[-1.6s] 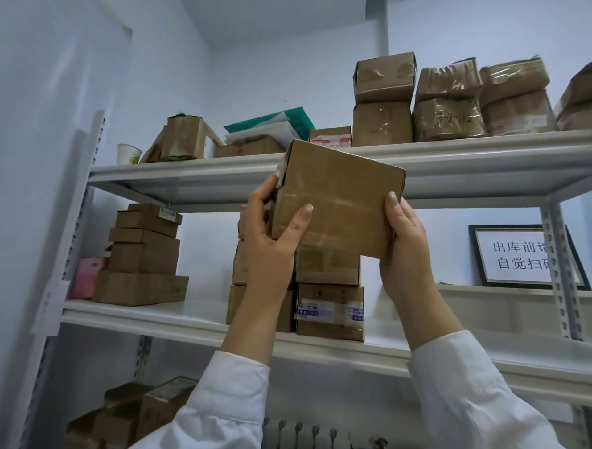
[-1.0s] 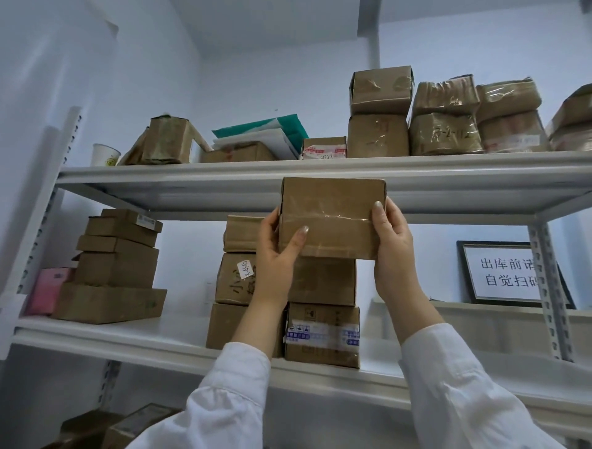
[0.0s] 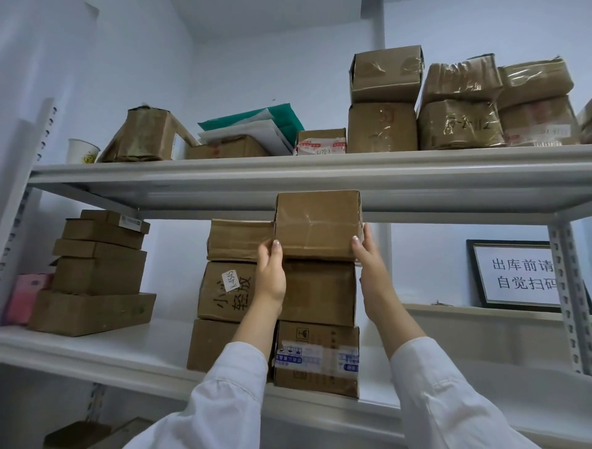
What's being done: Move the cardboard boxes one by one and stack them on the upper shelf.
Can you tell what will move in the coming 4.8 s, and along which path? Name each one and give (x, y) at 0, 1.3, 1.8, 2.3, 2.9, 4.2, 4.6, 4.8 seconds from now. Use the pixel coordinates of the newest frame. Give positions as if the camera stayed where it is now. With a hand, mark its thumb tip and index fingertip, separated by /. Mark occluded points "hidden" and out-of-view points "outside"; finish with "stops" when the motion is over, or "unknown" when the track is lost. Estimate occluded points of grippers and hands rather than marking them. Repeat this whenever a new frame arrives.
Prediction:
left hand: (276, 240)/(275, 237) (275, 302)/(287, 311) (260, 339)/(267, 340) (313, 404)/(325, 407) outside outside outside outside
right hand: (352, 236)/(361, 219) (363, 291)/(332, 300) (368, 329)/(345, 328) (394, 410)/(375, 419) outside outside outside outside

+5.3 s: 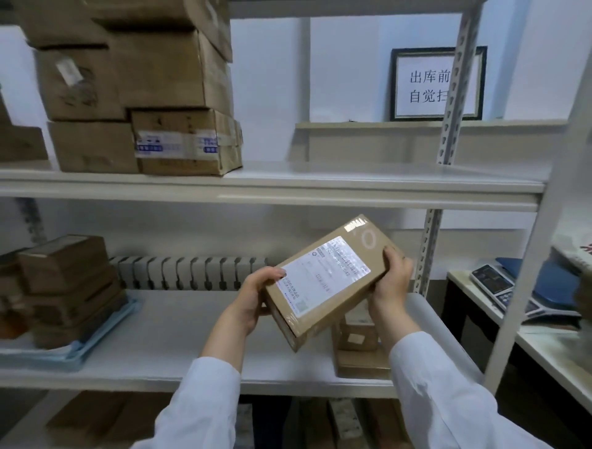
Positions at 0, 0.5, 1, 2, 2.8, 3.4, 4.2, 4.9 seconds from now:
long cardboard box with printed logo: (328, 280) (292, 191) (262, 151) (248, 135) stops
small cardboard box with yellow-marked label: (357, 329) (357, 329) (357, 329) (357, 329) (357, 329) (362, 307) (340, 282) (293, 212)
left hand: (286, 278)/(287, 282) (238, 198)/(260, 197) (225, 127)/(257, 145) (230, 168)/(216, 174) (328, 271)/(330, 270) (351, 305)/(343, 314) (298, 275)/(301, 277) (233, 202)/(234, 204)
right hand: (384, 248)/(387, 255) (349, 169)/(378, 148) (276, 180)/(290, 141) (286, 183)/(288, 162) (370, 282)/(371, 281) (369, 312)/(371, 317) (371, 257)/(380, 262) (369, 194)/(370, 202)

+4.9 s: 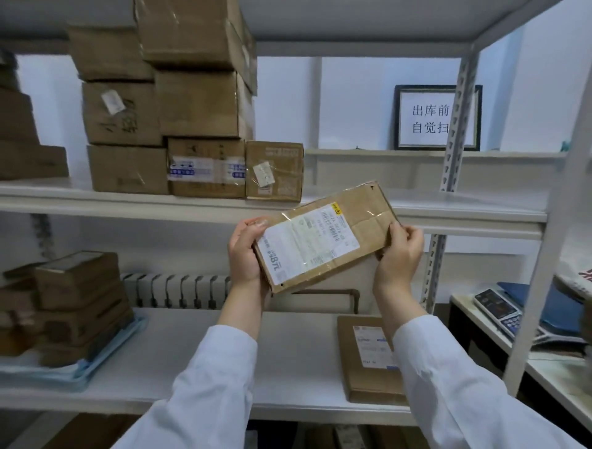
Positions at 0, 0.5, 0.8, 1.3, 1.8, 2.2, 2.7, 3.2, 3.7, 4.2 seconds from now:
small cardboard box with yellow-marked label: (326, 237) (324, 163) (300, 104) (285, 112) (275, 118) (274, 120) stops
left hand: (267, 226)/(267, 228) (260, 162)/(263, 164) (251, 104)/(255, 115) (252, 128)/(243, 104) (253, 125)/(234, 112) (247, 136)/(241, 136) (246, 152)/(243, 156) (265, 192)/(259, 185) (308, 264)/(307, 258) (349, 314)/(344, 319)
right hand: (391, 222)/(392, 229) (369, 156)/(395, 142) (297, 151)/(335, 103) (287, 124)/(314, 106) (295, 131)/(304, 119) (300, 138)/(297, 136) (304, 153)/(307, 145) (332, 188)/(326, 193) (367, 261)/(361, 265) (382, 311)/(380, 309)

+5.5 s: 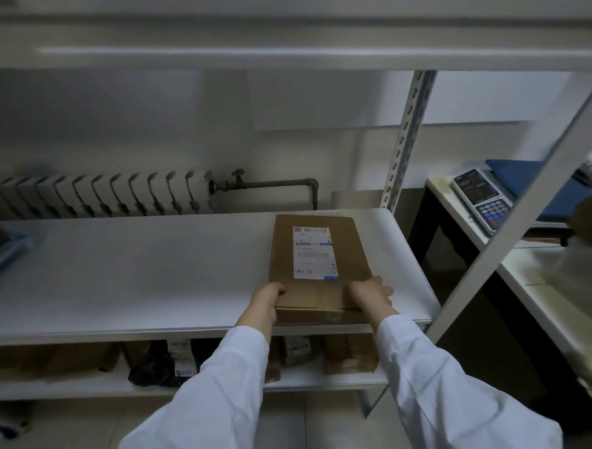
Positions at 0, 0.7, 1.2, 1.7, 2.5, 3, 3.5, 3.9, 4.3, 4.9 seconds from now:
wide flat cardboard box: (319, 264) (46, 392) hidden hidden hidden hidden hidden hidden hidden hidden
left hand: (289, 283)/(287, 291) (185, 268)/(200, 228) (19, 312)/(11, 252) outside unknown
right hand: (352, 284)/(373, 283) (316, 188)/(359, 202) (231, 79)/(310, 94) unknown

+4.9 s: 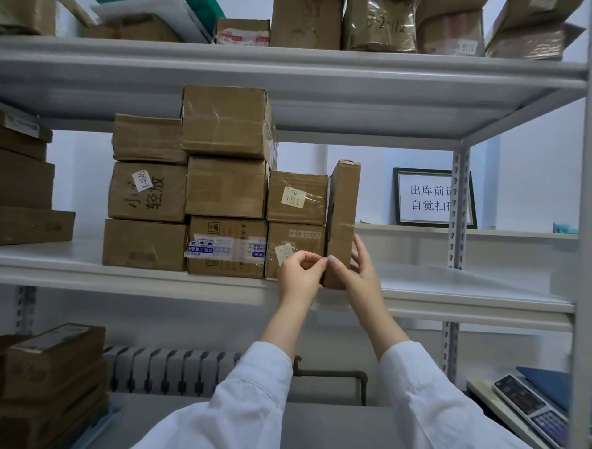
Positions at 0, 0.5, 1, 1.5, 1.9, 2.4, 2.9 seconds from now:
left hand: (325, 257)/(324, 261) (315, 252)/(312, 253) (215, 256)/(199, 249) (172, 242)/(144, 234) (142, 238)/(104, 227) (126, 231)/(98, 227) (115, 228)/(107, 228)
right hand: (324, 255)/(346, 230) (330, 255)/(360, 224) (306, 250)/(342, 210) (270, 249)/(293, 215) (161, 259)/(174, 239) (121, 243)/(182, 227) (129, 243)/(178, 231)

